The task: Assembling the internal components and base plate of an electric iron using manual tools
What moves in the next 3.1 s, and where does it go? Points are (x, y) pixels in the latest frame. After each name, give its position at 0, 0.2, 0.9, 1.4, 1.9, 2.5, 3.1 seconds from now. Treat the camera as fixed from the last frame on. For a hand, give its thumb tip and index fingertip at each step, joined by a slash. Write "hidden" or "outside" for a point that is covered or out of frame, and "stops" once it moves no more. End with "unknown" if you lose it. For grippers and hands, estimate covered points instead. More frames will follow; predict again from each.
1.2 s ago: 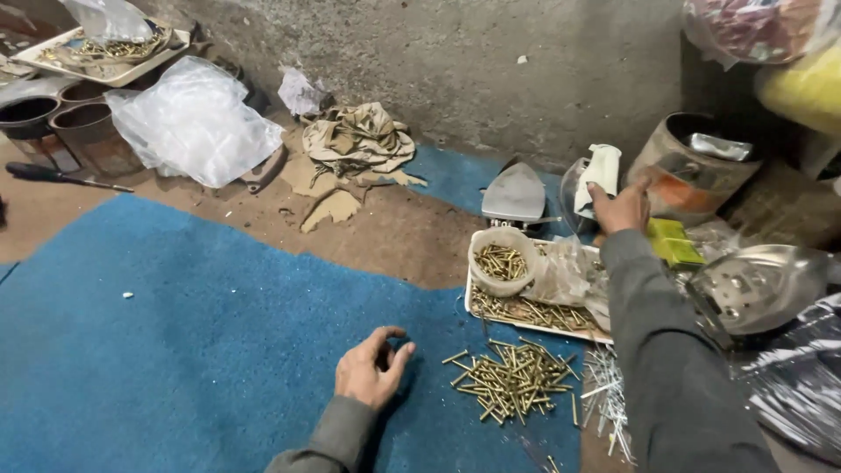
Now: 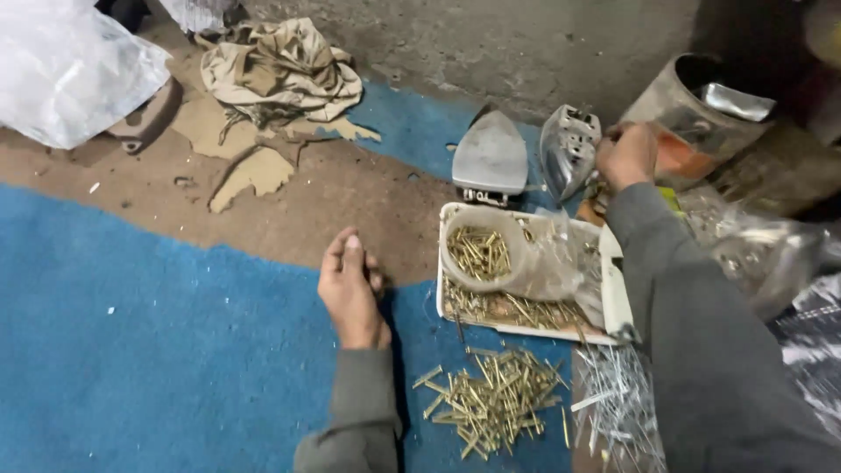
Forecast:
shiny metal iron cover: (569, 151) (561, 150) (627, 46) outside outside outside outside
left hand: (350, 239)/(352, 230) (363, 250)/(364, 245) (387, 266)/(379, 255) outside outside outside outside
right hand: (601, 139)/(611, 132) (599, 134)/(596, 120) (700, 54)/(698, 43) outside outside outside outside

